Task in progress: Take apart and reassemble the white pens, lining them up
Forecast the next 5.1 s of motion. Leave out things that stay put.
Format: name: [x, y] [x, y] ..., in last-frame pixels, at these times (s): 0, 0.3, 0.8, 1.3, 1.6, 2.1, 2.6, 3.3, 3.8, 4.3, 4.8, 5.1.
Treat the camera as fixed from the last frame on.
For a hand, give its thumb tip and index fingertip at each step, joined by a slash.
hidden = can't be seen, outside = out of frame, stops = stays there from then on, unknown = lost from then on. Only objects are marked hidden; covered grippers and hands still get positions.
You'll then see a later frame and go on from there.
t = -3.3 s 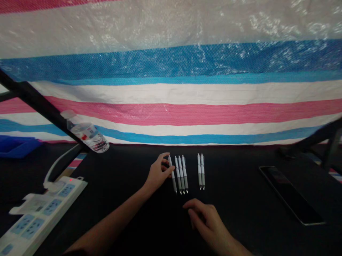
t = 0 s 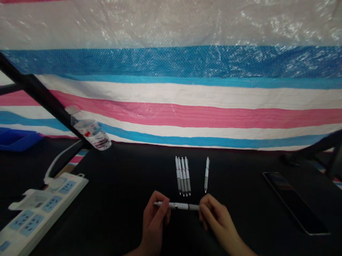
left hand: [167, 197]/[166, 208] [167, 197]/[166, 207] [166, 196]/[165, 206] [167, 198]/[167, 206] [167, 198]/[167, 207] [164, 193]/[163, 201] [162, 191]/[161, 198] [170, 200]/[168, 206] [169, 200]/[168, 207] [170, 198]/[167, 205] [173, 199]/[172, 202] [176, 199]/[175, 199]
right hand: [199, 202]/[199, 213] [202, 204]/[201, 216] [204, 201]/[201, 219] [203, 204]/[201, 222] [203, 202]/[202, 221] [207, 204]/[207, 209] [217, 203]/[217, 205] [204, 213]/[200, 211] [200, 211]/[199, 209] [201, 209]/[200, 224] [203, 203]/[207, 235] [201, 202]/[207, 230]

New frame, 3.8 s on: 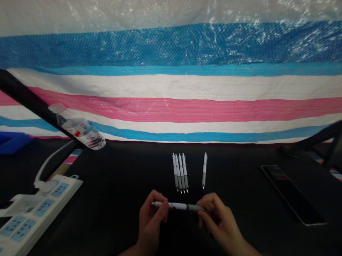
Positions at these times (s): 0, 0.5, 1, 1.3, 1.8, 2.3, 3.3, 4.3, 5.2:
white pen with gray grip: [180, 206] [179, 204] [182, 204] [183, 202] [174, 196] [176, 199] [173, 194] [172, 173] [172, 173]
left hand: [166, 200]/[165, 206] [166, 197]/[164, 204] [170, 198]/[169, 200] [173, 198]/[172, 197] [173, 188]/[171, 169] [177, 188]/[171, 172] [172, 183]/[164, 167] [175, 165]/[169, 150] [172, 185]/[172, 172]
right hand: [198, 209]/[197, 206] [199, 206]/[199, 221] [201, 201]/[205, 231] [199, 199]/[205, 226] [193, 210]/[185, 209] [192, 216]/[185, 212] [191, 216]/[184, 212] [191, 216]/[184, 212] [207, 190]/[197, 186]

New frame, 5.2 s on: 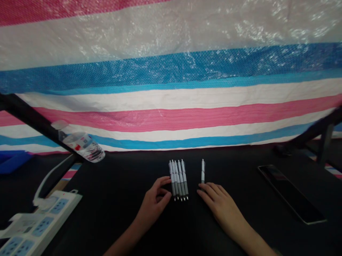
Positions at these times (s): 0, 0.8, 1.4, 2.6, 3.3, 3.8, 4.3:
white pen with gray grip: [203, 176] [214, 193] [187, 215] [181, 217] [180, 214] [180, 213] [178, 206]
left hand: [171, 192]/[172, 179] [167, 194]/[167, 183] [175, 214]/[175, 212] [166, 216]/[166, 218] [164, 214]/[165, 216] [164, 213]/[165, 215] [156, 205]/[158, 208]
right hand: [207, 195]/[197, 192] [220, 203]/[225, 205] [205, 203]/[200, 209] [199, 214]/[200, 210] [201, 210]/[201, 220] [200, 206]/[202, 221] [216, 200]/[216, 205]

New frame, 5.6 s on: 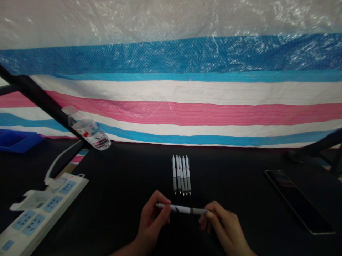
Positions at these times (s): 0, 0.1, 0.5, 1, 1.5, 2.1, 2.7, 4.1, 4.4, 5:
white pen with gray grip: [183, 209] [183, 209] [181, 206] [181, 208] [182, 209] [181, 202] [175, 203] [174, 201] [174, 203] [173, 199]
left hand: [168, 204]/[168, 207] [167, 205]/[167, 208] [166, 203]/[166, 206] [166, 204]/[166, 206] [167, 203]/[165, 201] [170, 198]/[169, 190] [174, 190]/[168, 177] [172, 186]/[165, 175] [172, 186]/[166, 176] [172, 185]/[165, 170]
right hand: [205, 213]/[201, 221] [204, 212]/[204, 227] [204, 212]/[197, 202] [203, 211]/[200, 223] [202, 211]/[198, 228] [196, 220]/[197, 235] [193, 229]/[182, 217] [193, 231]/[183, 228] [194, 230]/[184, 227] [193, 227]/[183, 224]

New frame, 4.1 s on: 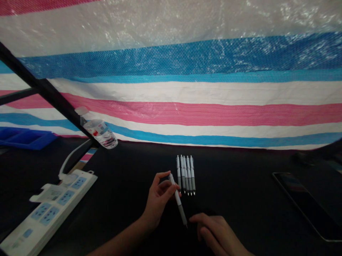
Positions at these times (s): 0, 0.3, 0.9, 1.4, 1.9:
white pen with gray grip: [178, 200] [179, 202] [178, 197] [176, 174] [175, 175]
left hand: [177, 185]/[170, 174] [177, 185]/[171, 175] [177, 183]/[170, 169] [178, 165]/[173, 152] [170, 184]/[177, 170]
right hand: [198, 229]/[188, 226] [199, 228]/[189, 226] [198, 226]/[188, 223] [198, 221]/[189, 220] [212, 194]/[205, 190]

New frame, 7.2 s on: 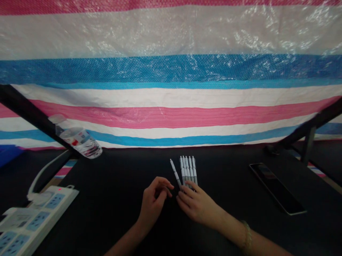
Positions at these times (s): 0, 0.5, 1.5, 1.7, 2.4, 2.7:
white pen with gray grip: [177, 176] [183, 184] [178, 197] stops
left hand: [166, 189]/[170, 187] [172, 189]/[168, 188] [178, 187]/[179, 182] [179, 188]/[179, 185] [177, 186]/[177, 182] [176, 185]/[176, 181]
right hand: [180, 202]/[177, 200] [195, 204]/[183, 202] [183, 209]/[177, 224] [183, 212]/[180, 229] [183, 210]/[178, 222] [183, 211]/[178, 221]

